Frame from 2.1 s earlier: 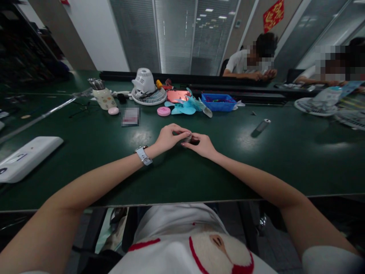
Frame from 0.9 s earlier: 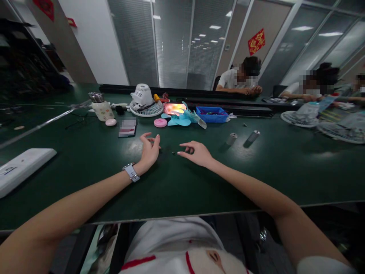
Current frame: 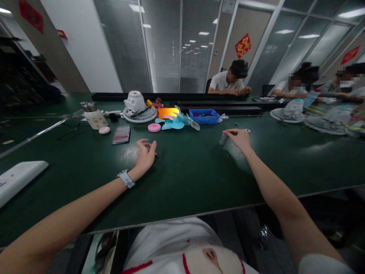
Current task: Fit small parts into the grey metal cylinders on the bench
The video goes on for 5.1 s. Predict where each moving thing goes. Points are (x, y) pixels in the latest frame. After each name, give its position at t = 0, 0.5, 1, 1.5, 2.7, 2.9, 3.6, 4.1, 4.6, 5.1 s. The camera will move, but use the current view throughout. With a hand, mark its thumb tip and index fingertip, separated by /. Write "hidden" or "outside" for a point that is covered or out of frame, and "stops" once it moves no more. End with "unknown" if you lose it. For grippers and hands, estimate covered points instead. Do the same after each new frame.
grey metal cylinder: (223, 139) (223, 139) (225, 137) (177, 157) (222, 138) stops
tiny metal part: hidden hidden hidden hidden (167, 158) (167, 158) (197, 145) (221, 135) hidden hidden
left hand: (155, 142)/(148, 141) (156, 143)/(149, 142) (157, 143)/(149, 141) (178, 155)/(182, 152) (157, 145)/(157, 145) (156, 144)/(155, 145) (168, 110)/(161, 104) (149, 104)/(142, 95) (155, 154)/(151, 148) (154, 153)/(150, 148)
right hand: (225, 131)/(225, 132) (224, 131)/(225, 132) (219, 139)/(222, 137) (173, 165)/(173, 159) (199, 141)/(203, 133) (168, 163)/(168, 157) (200, 147)/(197, 146) (223, 137)/(221, 135) (227, 133)/(226, 133) (225, 133)/(225, 132)

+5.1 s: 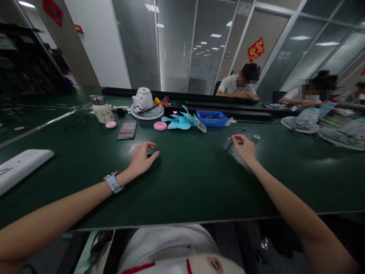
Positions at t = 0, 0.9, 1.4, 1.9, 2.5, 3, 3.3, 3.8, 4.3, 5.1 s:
grey metal cylinder: (228, 143) (183, 157) (183, 156) (236, 145) (233, 147) (233, 147) (233, 147) (233, 147) (233, 147) (181, 157)
left hand: (158, 152)/(154, 147) (183, 153)/(186, 151) (171, 154)/(172, 154) (159, 143)/(160, 142) (159, 145)/(156, 151) (161, 148)/(158, 151) (158, 149)/(158, 151) (157, 150)/(159, 149) (158, 150)/(159, 149) (180, 155)/(182, 152)
right hand: (233, 138)/(233, 137) (178, 164)/(178, 155) (179, 163)/(179, 154) (230, 146)/(235, 144) (167, 161)/(168, 158) (231, 135)/(232, 134) (234, 138)/(235, 139) (236, 140)/(237, 142) (235, 143)/(236, 142) (174, 164)/(177, 160)

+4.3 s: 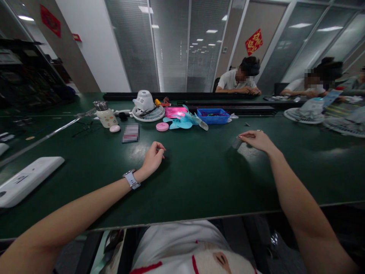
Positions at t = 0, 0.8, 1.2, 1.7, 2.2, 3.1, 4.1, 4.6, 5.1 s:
grey metal cylinder: (237, 142) (186, 156) (184, 156) (235, 132) (233, 135) (233, 135) (235, 135) (187, 152) (184, 154)
tiny metal part: hidden hidden (178, 152) (175, 159) (175, 159) hidden hidden hidden (181, 144)
left hand: (163, 150)/(163, 149) (184, 154)/(186, 150) (176, 153)/(177, 150) (167, 146)/(167, 140) (158, 141)/(155, 141) (161, 143)/(158, 142) (162, 144)/(158, 142) (181, 154)/(184, 146) (179, 147)/(181, 145)
right hand: (238, 138)/(239, 137) (179, 163)/(181, 158) (179, 165)/(179, 156) (228, 132)/(232, 133) (197, 146)/(199, 136) (226, 130)/(225, 129) (229, 135)/(234, 132) (183, 159)/(182, 151) (180, 163)/(179, 153)

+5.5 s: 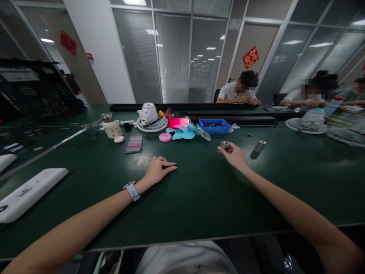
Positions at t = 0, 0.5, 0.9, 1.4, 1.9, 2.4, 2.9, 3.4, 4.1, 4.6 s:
grey metal cylinder: (225, 145) (235, 150) (235, 150) (235, 150) (235, 150) (236, 147) (187, 167) (186, 167) (239, 146) (237, 149)
tiny metal part: (177, 165) (174, 168) (173, 167) hidden hidden hidden hidden (179, 158) (176, 168) hidden
left hand: (175, 168)/(176, 164) (165, 154)/(165, 155) (166, 155)/(165, 157) (166, 154)/(165, 157) (167, 155)/(166, 157) (167, 156)/(166, 156) (186, 165)/(189, 160) (178, 160)/(179, 158) (163, 158)/(169, 156) (160, 164)/(163, 166)
right hand: (219, 149)/(221, 145) (206, 153)/(212, 141) (173, 169)/(174, 166) (233, 143)/(232, 143) (237, 142)/(236, 142) (231, 148)/(235, 146) (182, 172)/(181, 166) (182, 175)/(181, 165) (234, 146)/(240, 145) (184, 175)/(177, 166)

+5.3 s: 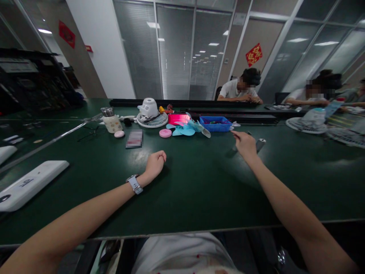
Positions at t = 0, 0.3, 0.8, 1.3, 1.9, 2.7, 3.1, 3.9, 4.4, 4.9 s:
grey metal cylinder: (235, 147) (235, 147) (235, 147) (238, 143) (188, 164) (224, 140) (234, 144) stops
left hand: (161, 159)/(164, 162) (161, 159)/(165, 162) (161, 159)/(165, 162) (162, 159)/(166, 162) (187, 163)/(190, 159) (179, 164)/(179, 162) (167, 150)/(169, 149) stops
right hand: (235, 137)/(230, 132) (240, 139)/(235, 134) (242, 138)/(236, 134) (231, 144)/(236, 145) (183, 171)/(185, 166) (218, 143)/(221, 140) (229, 143)/(241, 137) (209, 152)/(199, 150) (238, 139)/(232, 137) (239, 139)/(233, 137)

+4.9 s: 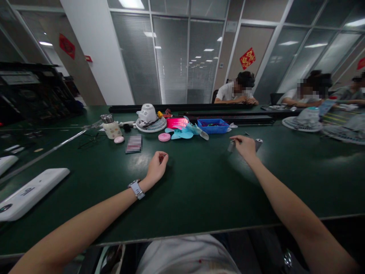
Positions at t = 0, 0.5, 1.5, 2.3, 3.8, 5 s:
grey metal cylinder: (232, 146) (232, 146) (185, 168) hidden (243, 146) (183, 171)
left hand: (167, 155)/(166, 155) (167, 156)/(166, 156) (184, 164)/(186, 163) (168, 161)/(169, 159) (167, 160)/(166, 159) (182, 169)/(185, 160)
right hand: (236, 140)/(230, 138) (230, 141)/(230, 138) (180, 175)/(179, 169) unknown

